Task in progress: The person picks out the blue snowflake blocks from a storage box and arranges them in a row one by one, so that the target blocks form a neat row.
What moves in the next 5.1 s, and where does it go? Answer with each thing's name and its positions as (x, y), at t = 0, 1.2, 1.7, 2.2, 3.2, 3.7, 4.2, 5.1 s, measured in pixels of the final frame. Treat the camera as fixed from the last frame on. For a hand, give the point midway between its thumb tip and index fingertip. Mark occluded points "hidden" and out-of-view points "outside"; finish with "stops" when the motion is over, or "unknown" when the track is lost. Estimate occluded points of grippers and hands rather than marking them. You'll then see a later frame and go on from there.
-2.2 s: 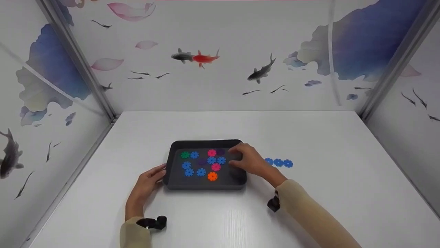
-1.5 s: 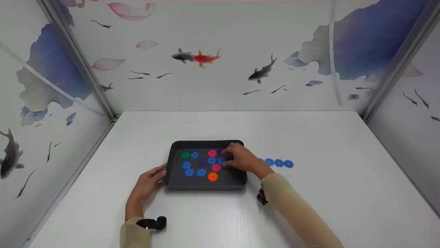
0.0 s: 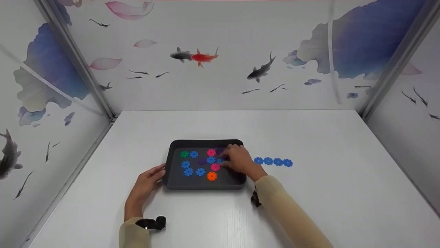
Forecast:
blue snowflake block: (220, 161) (221, 159) (226, 155) (241, 153) (285, 150) (298, 152) (298, 161) (297, 162)
right hand: (223, 161) (224, 160) (229, 157) (244, 155) (288, 152) (301, 154) (301, 162) (299, 163)

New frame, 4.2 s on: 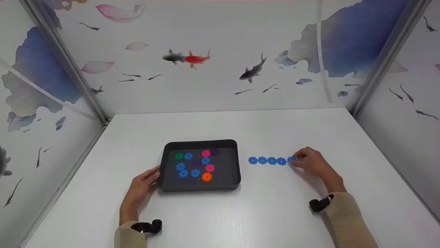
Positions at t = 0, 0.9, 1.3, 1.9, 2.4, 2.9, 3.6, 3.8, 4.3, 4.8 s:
right hand: (294, 161) (292, 161) (292, 160) (284, 153) (262, 155) (240, 150) (217, 154) (214, 155) (209, 158) (207, 161)

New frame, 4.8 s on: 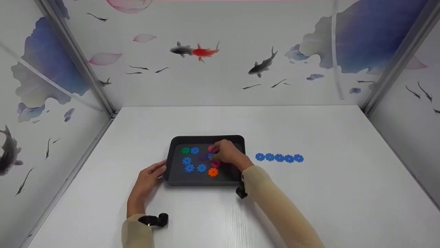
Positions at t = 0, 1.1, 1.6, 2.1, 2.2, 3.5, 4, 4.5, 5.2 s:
blue snowflake block: (210, 156) (210, 157) (210, 157) (211, 156) (211, 156) (219, 147) (232, 149) (251, 149) (288, 146)
right hand: (214, 156) (213, 157) (214, 158) (216, 158) (216, 158) (223, 150) (237, 151) (253, 152) (291, 150)

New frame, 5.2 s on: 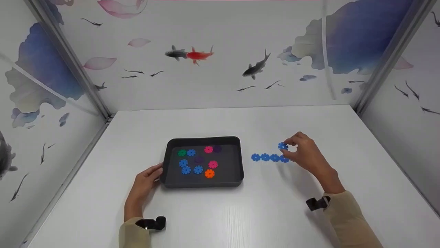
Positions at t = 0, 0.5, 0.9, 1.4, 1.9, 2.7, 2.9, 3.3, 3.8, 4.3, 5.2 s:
blue snowflake block: (283, 146) (301, 147) (304, 153) (304, 158) stops
right hand: (285, 150) (304, 150) (306, 155) (306, 159) (305, 158) (279, 146) (266, 150) (245, 156) (225, 164) (213, 164) (202, 168)

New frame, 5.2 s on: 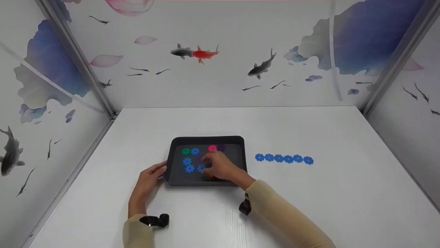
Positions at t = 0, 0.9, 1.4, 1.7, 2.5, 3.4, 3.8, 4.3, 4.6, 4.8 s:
blue snowflake block: (201, 168) (201, 168) (201, 168) (201, 168) (209, 161) (236, 157) (258, 152) (281, 148) (294, 147) (301, 146)
right hand: (206, 167) (204, 168) (204, 169) (204, 168) (213, 163) (239, 158) (259, 154) (284, 149) (296, 148) (303, 148)

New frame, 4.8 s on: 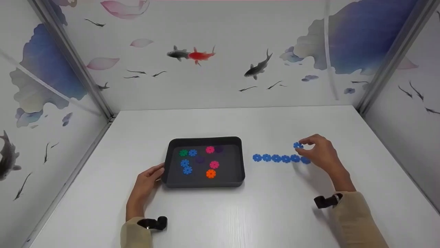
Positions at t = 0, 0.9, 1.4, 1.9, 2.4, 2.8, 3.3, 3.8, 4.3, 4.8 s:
blue snowflake block: (298, 145) (317, 156) (315, 160) stops
right hand: (300, 147) (318, 158) (317, 162) (316, 156) (297, 149) (273, 154) (241, 159) (220, 164) (205, 170) (196, 173)

